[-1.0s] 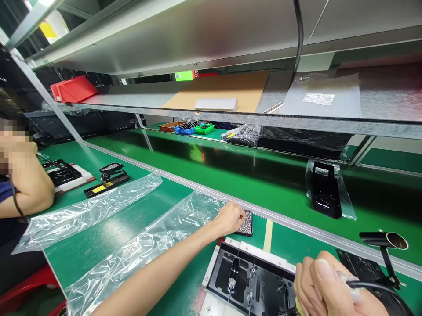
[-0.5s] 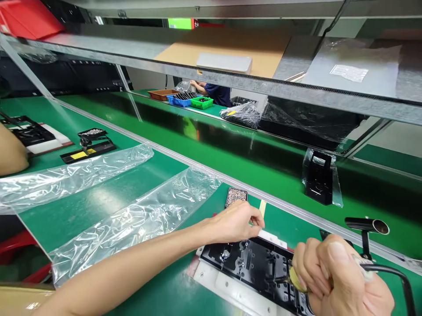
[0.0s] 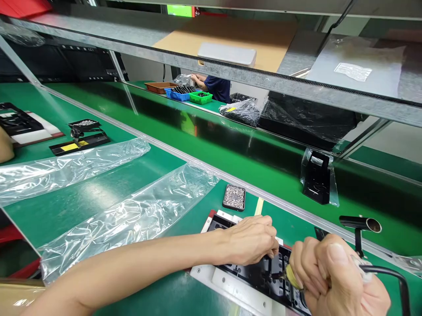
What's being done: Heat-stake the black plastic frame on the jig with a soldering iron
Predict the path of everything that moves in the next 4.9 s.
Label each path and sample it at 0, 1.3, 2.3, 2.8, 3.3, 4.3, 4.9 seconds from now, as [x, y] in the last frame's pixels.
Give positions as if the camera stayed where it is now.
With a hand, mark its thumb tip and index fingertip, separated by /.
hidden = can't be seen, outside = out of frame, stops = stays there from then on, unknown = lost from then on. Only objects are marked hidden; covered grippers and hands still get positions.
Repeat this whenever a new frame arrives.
soldering iron with yellow grip and black cord: [314, 274] [314, 271] [330, 266] [338, 276] [347, 288] [319, 276] [318, 279]
left hand: [269, 251]/[271, 257] [255, 241]/[267, 243] unknown
right hand: [325, 240]/[328, 283] [324, 239]/[330, 280] [321, 242]/[311, 268] unknown

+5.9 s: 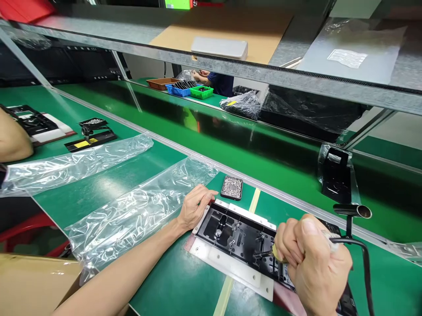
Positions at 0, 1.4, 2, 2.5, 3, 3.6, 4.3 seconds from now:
soldering iron with yellow grip and black cord: [295, 248] [315, 243] [298, 247] [292, 247] [289, 243] [304, 247] [302, 243]
right hand: [304, 217]/[307, 259] [297, 221]/[311, 258] [297, 218]/[299, 250] [299, 214]/[303, 254] [299, 214]/[304, 254] [292, 219]/[300, 255] [291, 215]/[294, 253]

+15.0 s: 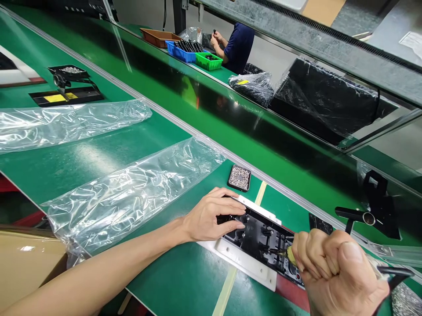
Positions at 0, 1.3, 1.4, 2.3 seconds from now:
soldering iron with yellow grip and black cord: [316, 261] [338, 262] [334, 261] [317, 256]
right hand: [338, 237]/[336, 274] [380, 244]/[369, 279] [372, 244]/[363, 278] [343, 234]/[341, 269]

